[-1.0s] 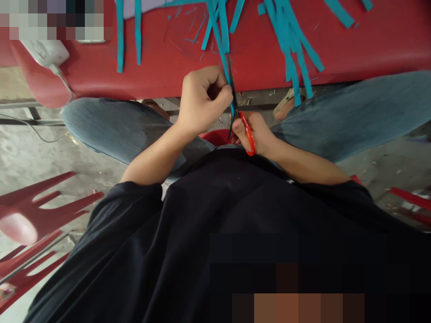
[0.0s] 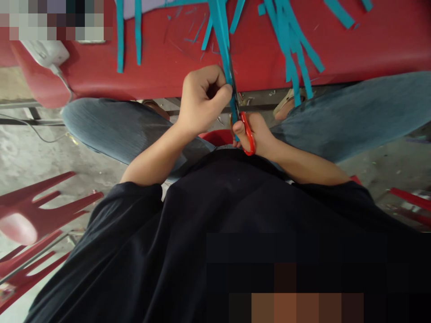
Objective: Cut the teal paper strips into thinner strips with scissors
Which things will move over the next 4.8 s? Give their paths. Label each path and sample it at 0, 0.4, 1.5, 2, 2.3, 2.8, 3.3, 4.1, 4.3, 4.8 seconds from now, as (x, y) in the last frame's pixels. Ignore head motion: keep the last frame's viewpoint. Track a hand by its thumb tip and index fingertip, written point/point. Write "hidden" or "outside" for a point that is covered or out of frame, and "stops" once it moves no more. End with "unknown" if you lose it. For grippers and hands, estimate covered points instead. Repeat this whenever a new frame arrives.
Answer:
red-handled scissors: (238, 110) (239, 109) hidden (246, 106) (245, 103) (241, 105) (238, 110) (239, 108) stops
teal paper strip: (226, 70) (226, 68) (235, 58) (236, 55) (236, 57) (231, 55) (227, 66) (227, 68) stops
left hand: (233, 85)/(212, 98) (233, 88)/(213, 99) (235, 105)/(224, 112) (233, 105)/(223, 112) (235, 105)/(224, 112) (234, 68)/(218, 93) (233, 69)/(216, 93) (237, 76)/(217, 97) (238, 79)/(217, 100) (235, 76)/(216, 98)

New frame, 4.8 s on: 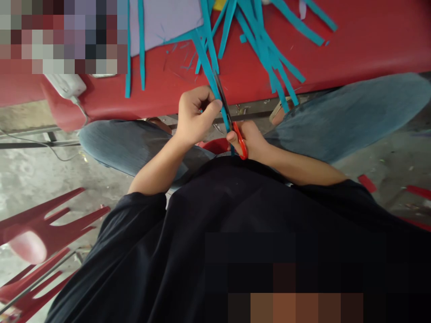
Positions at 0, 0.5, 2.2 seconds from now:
red-handled scissors: (230, 118) (243, 114) (228, 121)

